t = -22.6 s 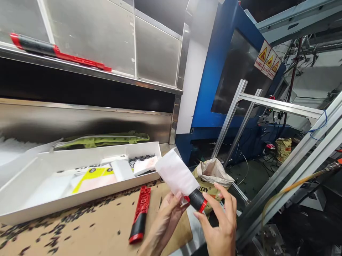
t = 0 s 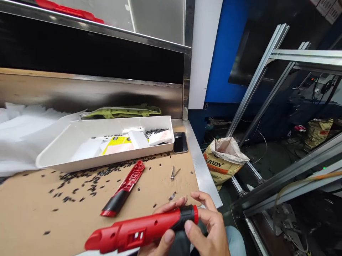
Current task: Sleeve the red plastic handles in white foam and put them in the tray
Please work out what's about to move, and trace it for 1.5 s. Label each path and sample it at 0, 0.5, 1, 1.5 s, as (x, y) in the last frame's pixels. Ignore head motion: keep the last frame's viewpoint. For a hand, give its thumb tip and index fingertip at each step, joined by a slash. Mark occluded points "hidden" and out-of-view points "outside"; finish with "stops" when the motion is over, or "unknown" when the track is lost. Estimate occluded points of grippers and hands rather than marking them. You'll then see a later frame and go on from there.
red and black plastic handle: (144, 230) (149, 231) (144, 215) (150, 213)
right hand: (187, 223)/(183, 215) (192, 224)/(188, 222) (202, 223)/(198, 225) (173, 253)/(157, 223)

